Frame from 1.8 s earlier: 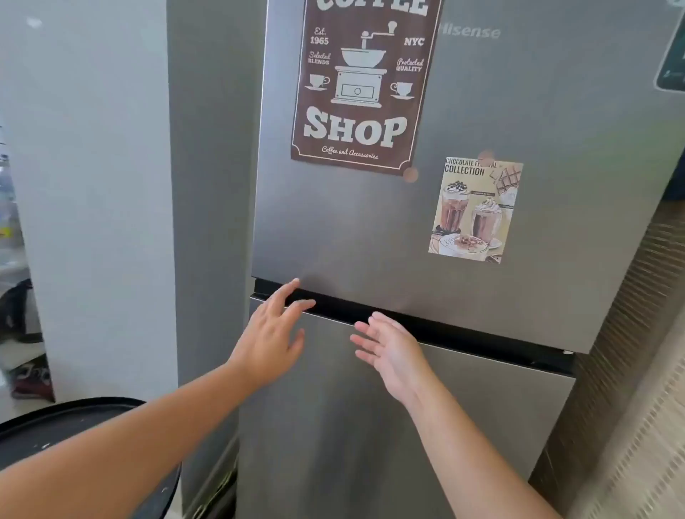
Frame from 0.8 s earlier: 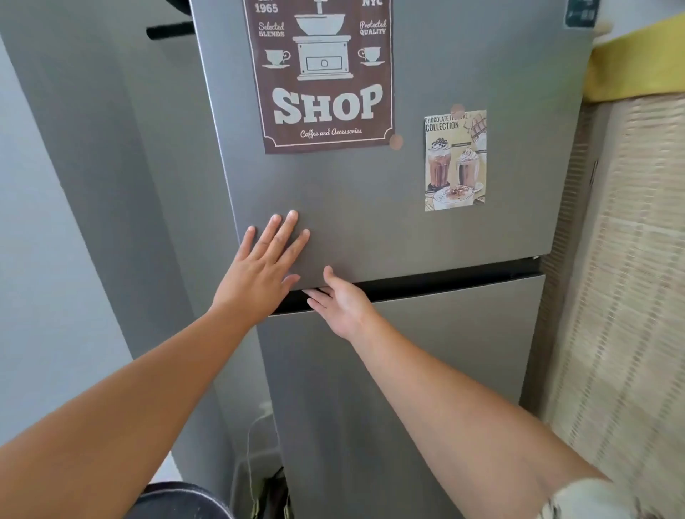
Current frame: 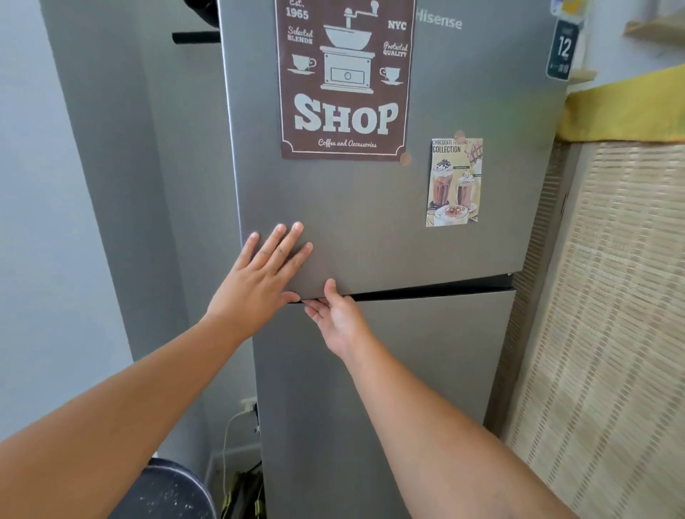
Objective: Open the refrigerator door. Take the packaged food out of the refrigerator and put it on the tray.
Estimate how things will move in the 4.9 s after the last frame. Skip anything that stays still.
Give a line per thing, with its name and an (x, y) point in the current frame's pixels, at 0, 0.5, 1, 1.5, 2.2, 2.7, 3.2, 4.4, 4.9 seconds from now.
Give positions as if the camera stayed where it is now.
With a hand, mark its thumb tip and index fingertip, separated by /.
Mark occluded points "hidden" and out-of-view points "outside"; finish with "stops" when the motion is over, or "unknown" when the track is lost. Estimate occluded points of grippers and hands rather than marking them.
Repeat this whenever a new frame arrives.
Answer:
silver upper refrigerator door: (391, 134) (419, 129) (515, 131) outside outside outside (518, 155) stops
left hand: (294, 296)/(302, 240) (363, 322)/(370, 230) outside/(609, 248) outside outside outside outside (414, 283)/(407, 238) (391, 231)/(384, 198)
right hand: (327, 283)/(318, 285) (398, 328)/(386, 330) (615, 395)/(584, 368) outside outside outside outside (444, 282)/(458, 253) (419, 221)/(432, 200)

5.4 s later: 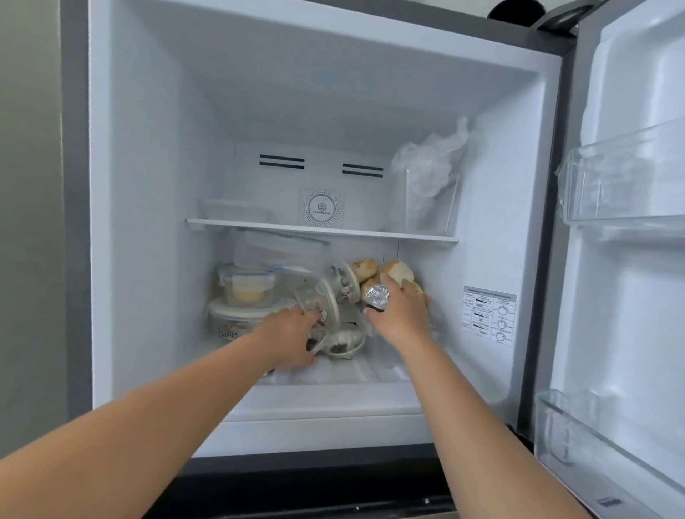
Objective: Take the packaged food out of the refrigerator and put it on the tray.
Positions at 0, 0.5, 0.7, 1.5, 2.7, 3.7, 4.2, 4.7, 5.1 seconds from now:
plastic-wrapped foil cup: (316, 338) (316, 338) (311, 330) outside hidden hidden hidden hidden hidden
plastic-wrapped foil cup: (376, 295) (375, 297) (374, 296) (139, 420) hidden hidden hidden hidden hidden
left hand: (316, 355)/(320, 311) (316, 356)/(323, 313) (314, 351)/(326, 305) outside/(40, 414) unknown
right hand: (365, 306)/(385, 272) (367, 309)/(374, 283) (362, 309)/(373, 277) (110, 474)/(134, 387) unknown

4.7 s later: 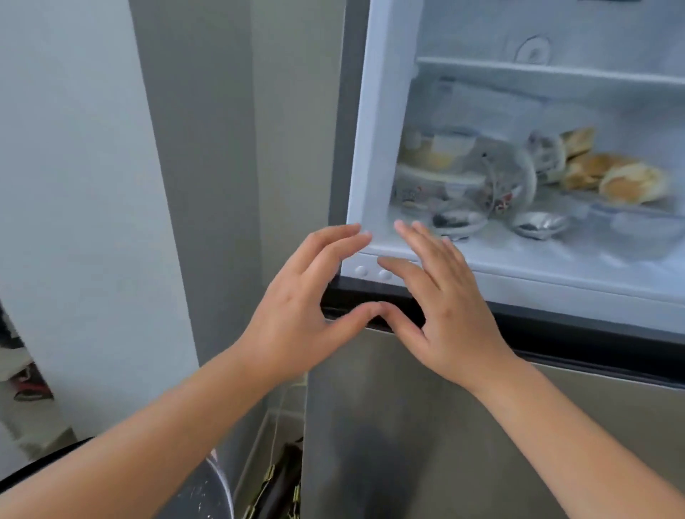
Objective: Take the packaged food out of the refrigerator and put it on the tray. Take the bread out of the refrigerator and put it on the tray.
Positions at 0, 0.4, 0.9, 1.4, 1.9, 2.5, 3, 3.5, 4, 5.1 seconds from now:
plastic-wrapped foil cup: (457, 222) (457, 222) (459, 218) (456, 220) (418, 233) (107, 442) outside outside outside hidden
plastic-wrapped foil cup: (538, 224) (530, 223) (521, 222) (526, 219) (493, 228) (190, 408) outside outside outside hidden
left hand: (379, 301)/(364, 238) (471, 241)/(463, 189) (479, 243)/(466, 194) (475, 237)/(469, 198) (436, 256)/(435, 204) (140, 460)/(126, 392) outside outside outside (290, 424)/(276, 344)
right hand: (372, 303)/(377, 263) (510, 246)/(513, 206) (526, 228)/(528, 205) (521, 237)/(522, 197) (484, 235)/(483, 198) (182, 437)/(184, 372) outside outside outside (307, 420)/(301, 343)

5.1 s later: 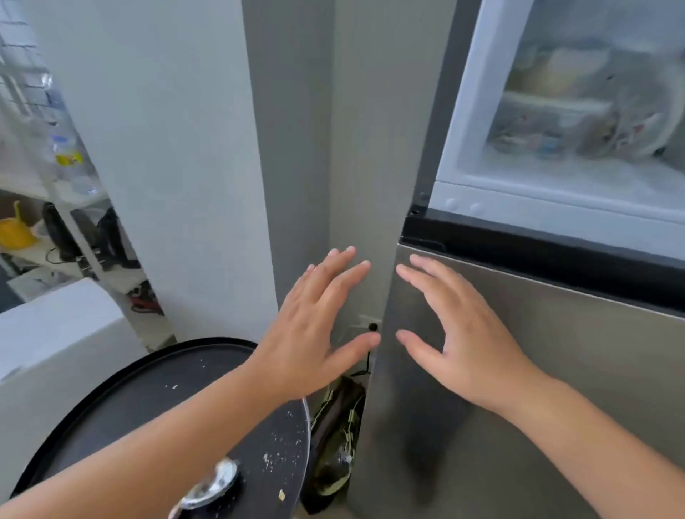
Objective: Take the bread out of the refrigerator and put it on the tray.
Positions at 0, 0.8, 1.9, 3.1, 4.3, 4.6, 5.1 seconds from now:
small pale bread roll: outside outside outside outside (441, 206) (309, 275) (213, 384)
golden bread roll: hidden hidden outside outside (385, 178) (211, 277) (115, 411)
left hand: (382, 333)/(370, 263) outside outside outside (376, 233)/(368, 154) (241, 311)/(218, 237) (162, 425)/(129, 371)
right hand: (395, 334)/(394, 264) outside outside outside (428, 244)/(431, 181) (306, 308)/(294, 255) (218, 412)/(204, 369)

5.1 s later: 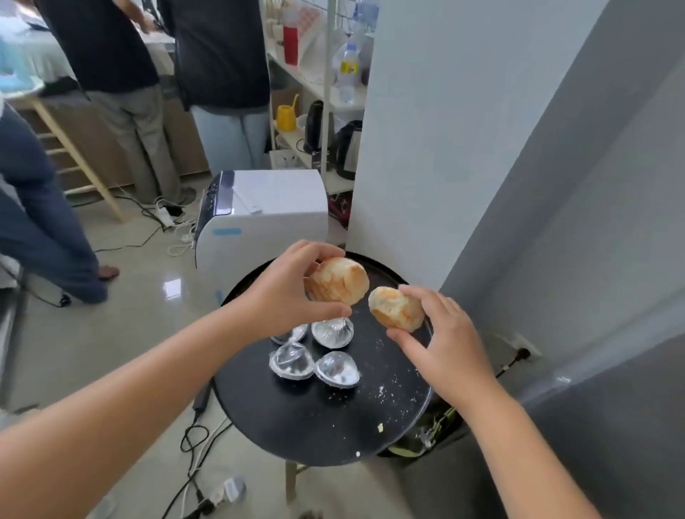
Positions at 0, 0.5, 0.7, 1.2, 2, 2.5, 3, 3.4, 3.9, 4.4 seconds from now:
small pale bread roll: (396, 308) (345, 365) (334, 379) (329, 391) (333, 354) (335, 363) (338, 366) (338, 366) (338, 366) hidden
golden bread roll: (337, 281) (289, 351) (278, 365) (280, 384) (297, 352) (299, 363) (301, 359) (302, 375) (302, 375) hidden
left hand: (350, 313)/(346, 256) (304, 377)/(296, 330) (295, 389)/(286, 344) (292, 407)/(287, 367) (308, 373)/(301, 335) (305, 381)/(302, 345) (317, 362)/(318, 334) (367, 334)/(373, 308) (503, 341)/(524, 287) outside
right hand: (386, 333)/(393, 291) (340, 388)/(343, 350) (330, 404)/(331, 365) (327, 412)/(327, 374) (331, 369)/(333, 339) (333, 380)/(334, 345) (349, 369)/(355, 330) (395, 343)/(405, 306) (535, 339)/(570, 286) outside

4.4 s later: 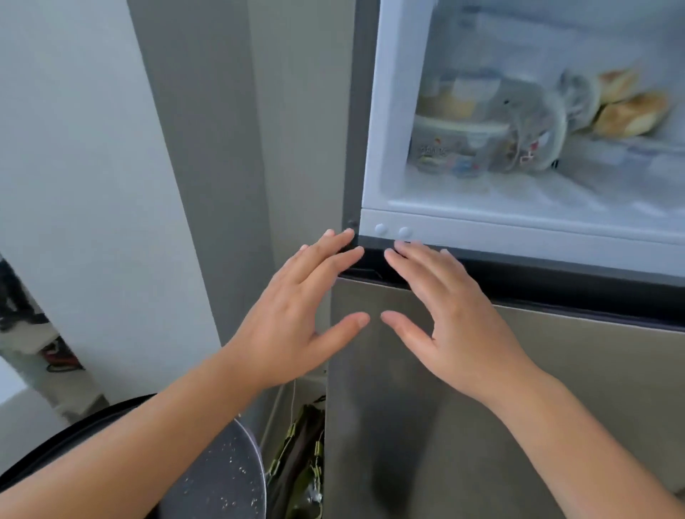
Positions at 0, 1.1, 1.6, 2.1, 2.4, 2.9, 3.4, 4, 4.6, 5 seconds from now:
golden bread roll: (615, 86) (615, 86) (626, 85) (619, 90) (625, 87) (651, 81) (640, 75) (527, 89) (335, 157) (223, 247)
golden bread roll: (625, 119) (625, 119) (628, 114) (619, 118) (624, 117) (661, 112) (661, 102) (565, 116) (396, 185) (289, 270)
left hand: (369, 311)/(362, 248) (604, 131)/(602, 94) (612, 106)/(629, 65) (609, 110)/(639, 66) (612, 110)/(644, 66) (636, 108)/(673, 55) (627, 102)/(667, 40) (524, 136)/(547, 56) (357, 205)/(341, 130) (256, 285)/(224, 219)
right hand: (380, 312)/(383, 249) (625, 137)/(664, 93) (617, 116)/(635, 103) (615, 123)/(627, 108) (620, 121)/(632, 105) (636, 119)/(663, 94) (631, 118)/(654, 82) (534, 138)/(559, 93) (372, 213)/(387, 170) (275, 300)/(279, 258)

